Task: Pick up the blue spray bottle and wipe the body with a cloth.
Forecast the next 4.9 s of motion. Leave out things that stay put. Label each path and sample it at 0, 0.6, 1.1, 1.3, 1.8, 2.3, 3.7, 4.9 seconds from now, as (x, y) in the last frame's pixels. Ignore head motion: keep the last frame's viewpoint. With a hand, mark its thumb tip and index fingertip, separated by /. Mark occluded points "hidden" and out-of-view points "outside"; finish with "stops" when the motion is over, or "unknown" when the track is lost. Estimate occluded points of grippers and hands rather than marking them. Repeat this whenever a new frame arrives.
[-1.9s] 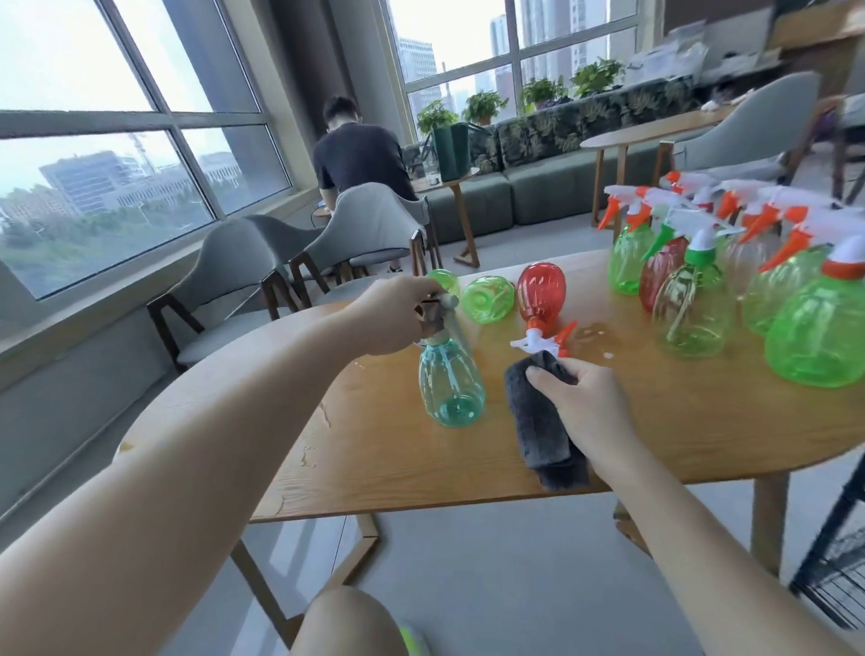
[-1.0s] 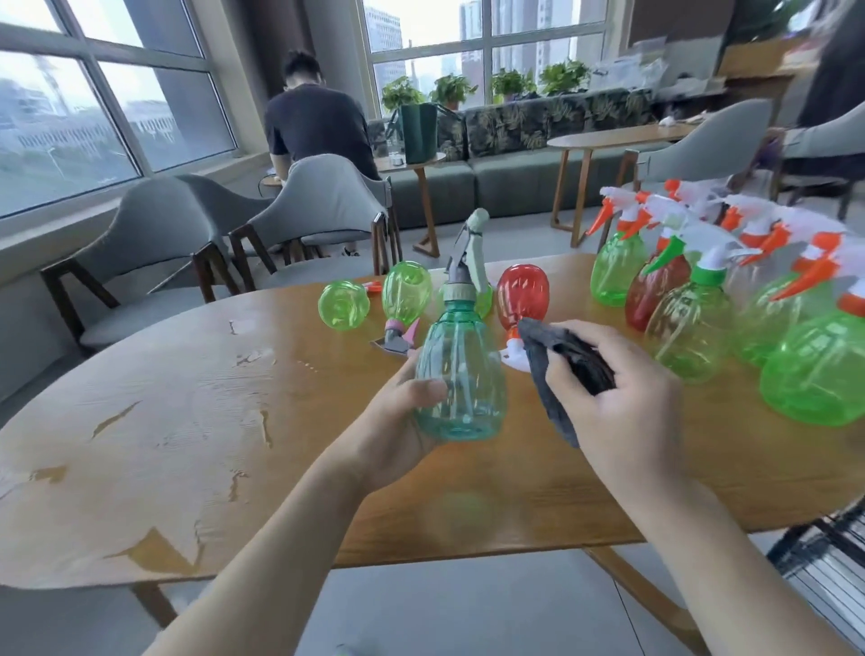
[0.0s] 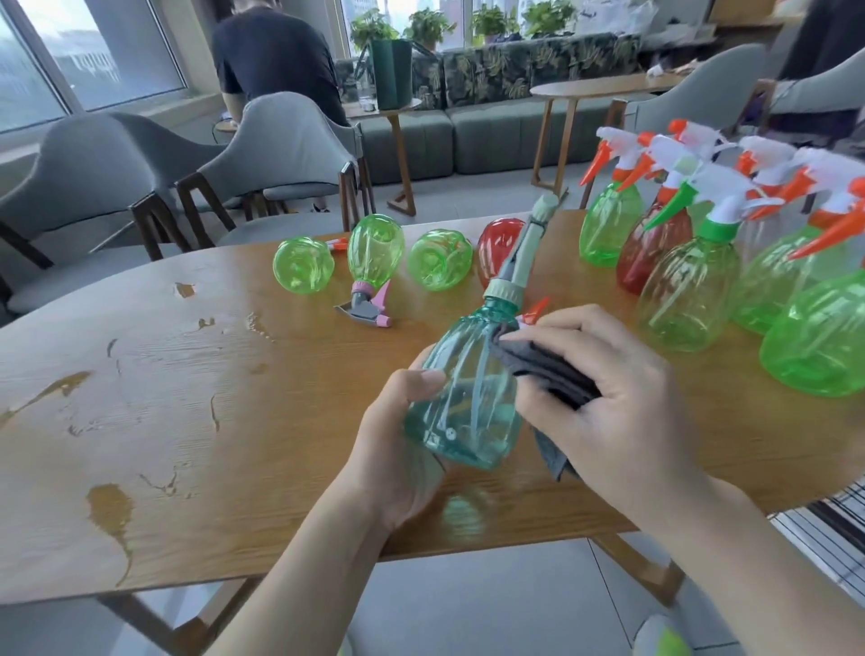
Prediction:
blue translucent spray bottle: (477, 360) (464, 343) (496, 368) (485, 368) (481, 353) (478, 352) (483, 355) (474, 350)
dark gray cloth: (547, 379) (473, 456) (571, 368) (546, 388) (503, 432) (478, 464) (486, 439) (466, 467)
left hand: (448, 375)/(482, 350) (439, 351)/(492, 369) (467, 371)/(515, 356) (492, 373)/(515, 359) (480, 378)/(505, 357) (467, 361)/(507, 361) (463, 360)/(512, 369) (435, 345)/(502, 367)
right hand: (527, 366)/(504, 337) (467, 436)/(458, 412) (554, 342)/(534, 313) (539, 367)/(525, 335) (498, 407)/(491, 378) (467, 438)/(463, 408) (481, 414)/(470, 388) (458, 443)/(455, 410)

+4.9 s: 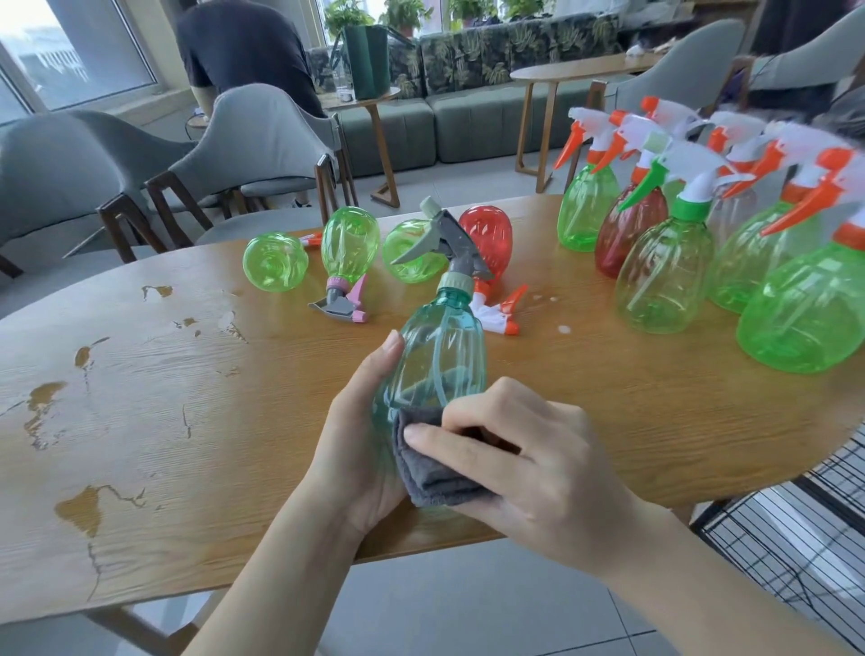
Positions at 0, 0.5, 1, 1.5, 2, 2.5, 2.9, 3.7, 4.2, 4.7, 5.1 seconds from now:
blue translucent spray bottle: (443, 344) (456, 361) (447, 344) (436, 350) (442, 352) (461, 362) (474, 372) (446, 348) (465, 375) (447, 364) (448, 347)
dark gray cloth: (435, 465) (519, 369) (474, 407) (510, 416) (502, 378) (534, 348) (544, 345) (452, 430) (535, 351) (511, 377) (456, 415)
left hand: (402, 341)/(472, 359) (443, 354)/(476, 340) (437, 352)/(479, 352) (430, 351)/(456, 342) (431, 347)/(453, 341) (436, 358)/(461, 340) (448, 371)/(483, 345) (413, 343)/(472, 356) (449, 362)/(480, 345) (437, 351)/(477, 350) (417, 340)/(476, 351)
right hand: (427, 440)/(422, 407) (506, 353)/(493, 315) (477, 395)/(459, 358) (478, 365)/(510, 328) (472, 373)/(482, 352) (506, 338)/(504, 314) (518, 327)/(514, 307) (432, 440)/(429, 413) (515, 345)/(509, 318) (488, 372)/(482, 348) (437, 424)/(433, 399)

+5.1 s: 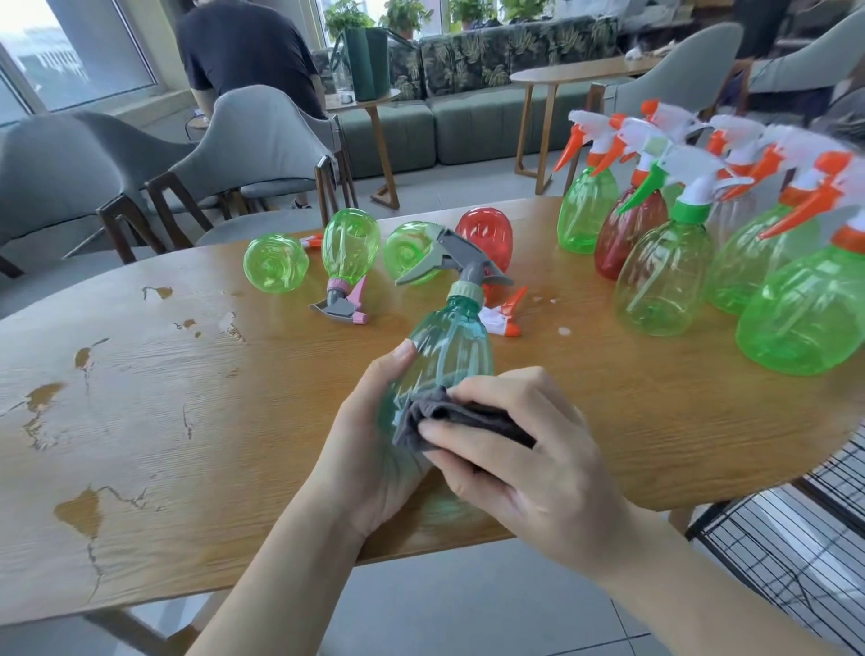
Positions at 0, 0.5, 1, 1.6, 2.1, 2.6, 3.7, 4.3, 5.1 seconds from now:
blue translucent spray bottle: (449, 349) (450, 368) (436, 344) (438, 350) (445, 353) (438, 357) (457, 373) (453, 356) (451, 364)
dark gray cloth: (457, 417) (518, 379) (470, 387) (550, 381) (527, 354) (530, 346) (528, 305) (536, 343) (503, 352)
left hand: (419, 342)/(477, 352) (443, 357)/(477, 346) (413, 343)/(471, 341) (414, 339)/(461, 335) (425, 340)/(466, 339) (423, 337)/(458, 338) (446, 354)/(462, 339) (440, 348)/(460, 339) (446, 350)/(465, 343)
right hand: (438, 425)/(435, 401) (497, 368)/(493, 345) (462, 398)/(449, 383) (553, 305)/(535, 307) (544, 316)/(529, 360) (558, 284)/(556, 300) (571, 269)/(532, 248) (489, 354)/(523, 323) (483, 355)/(474, 328)

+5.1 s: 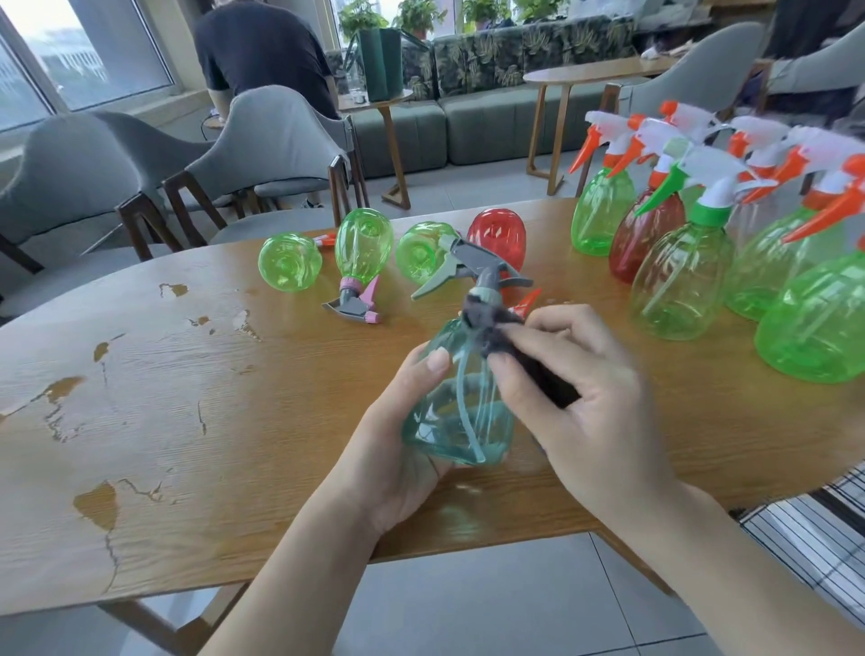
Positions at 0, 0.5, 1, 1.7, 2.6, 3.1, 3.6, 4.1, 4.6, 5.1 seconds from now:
blue translucent spray bottle: (465, 365) (462, 345) (451, 345) (471, 346) (473, 343) (463, 376) (482, 373) (470, 343) (476, 367) (455, 360)
dark gray cloth: (519, 354) (487, 413) (469, 424) (465, 411) (484, 389) (510, 358) (546, 355) (484, 387) (542, 373) (524, 411)
left hand: (462, 351)/(478, 344) (433, 352)/(487, 367) (422, 344)/(486, 364) (441, 349)/(493, 358) (443, 357)/(489, 358) (447, 358)/(489, 347) (469, 368)/(487, 346) (440, 351)/(479, 344) (468, 368)/(486, 335) (439, 365)/(471, 340)
right hand: (498, 356)/(490, 329) (476, 400)/(469, 380) (456, 422)/(452, 403) (471, 403)/(458, 385) (484, 396)/(470, 370) (512, 361)/(500, 333) (534, 340)/(528, 314) (486, 392)/(471, 367) (536, 355)/(531, 328) (509, 386)/(504, 364)

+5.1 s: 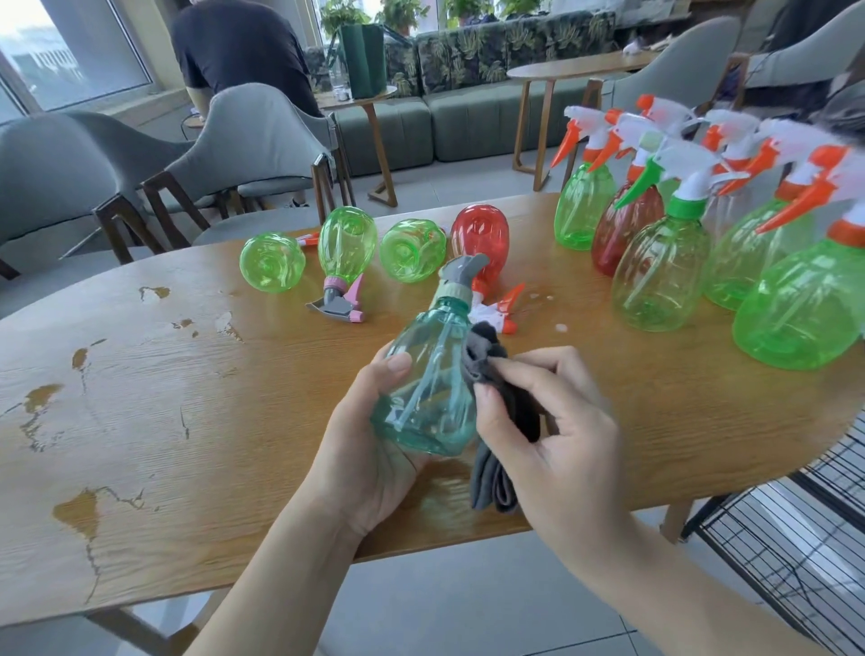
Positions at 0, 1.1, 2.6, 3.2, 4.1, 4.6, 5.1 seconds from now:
blue translucent spray bottle: (437, 357) (420, 341) (430, 342) (429, 348) (435, 343) (428, 344) (450, 357)
dark gray cloth: (506, 406) (443, 414) (417, 417) (503, 383) (477, 413) (436, 421) (525, 362)
left hand: (419, 363)/(453, 337) (402, 336)/(438, 333) (397, 348)/(456, 354) (407, 349)/(448, 324) (418, 353)/(466, 355) (404, 338)/(459, 347) (416, 360)/(467, 335)
right hand: (490, 381)/(486, 360) (455, 411)/(441, 397) (435, 411)/(420, 395) (491, 359)/(486, 333) (467, 408)/(456, 382) (457, 413)/(437, 402) (512, 345)/(503, 321)

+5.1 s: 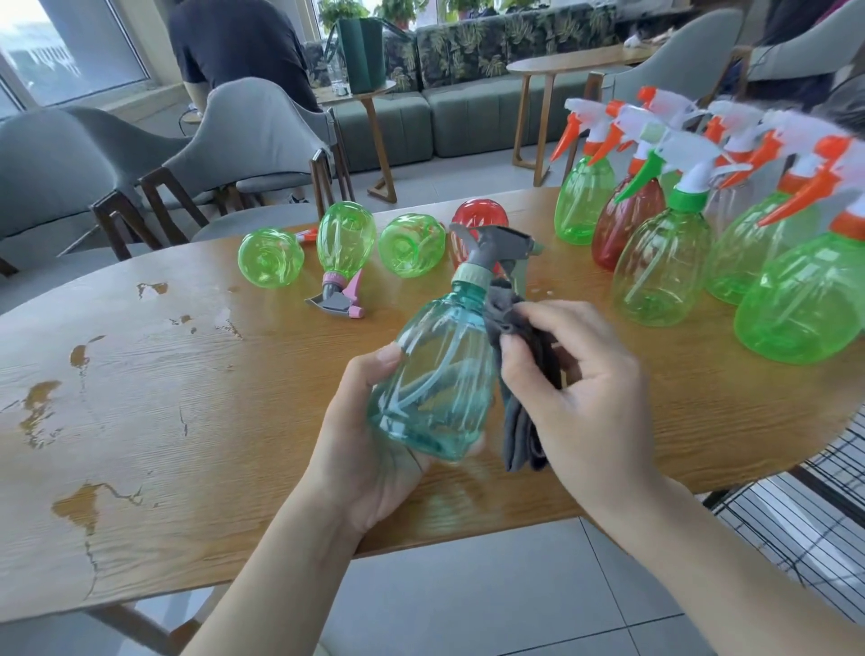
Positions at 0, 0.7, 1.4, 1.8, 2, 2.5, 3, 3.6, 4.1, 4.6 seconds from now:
blue translucent spray bottle: (449, 352) (432, 349) (449, 336) (462, 359) (449, 346) (437, 324) (436, 335) (445, 343) (426, 330) (444, 350)
dark gray cloth: (524, 357) (505, 394) (438, 396) (531, 343) (519, 360) (478, 375) (439, 408) (504, 359) (459, 379) (513, 337)
left hand: (415, 354)/(466, 330) (426, 342)/(466, 335) (437, 339)/(454, 336) (440, 349)/(468, 327) (446, 369)/(456, 319) (428, 344)/(443, 322) (412, 330)/(462, 338) (426, 334)/(452, 326) (401, 339)/(453, 341) (402, 337)/(467, 327)
right hand: (512, 340)/(502, 315) (487, 376)/(478, 350) (454, 388)/(435, 370) (520, 330)/(512, 303) (509, 341)/(499, 313) (480, 367)/(462, 343) (453, 396)/(433, 383) (503, 344)/(496, 310) (470, 383)/(453, 352) (512, 328)/(505, 288)

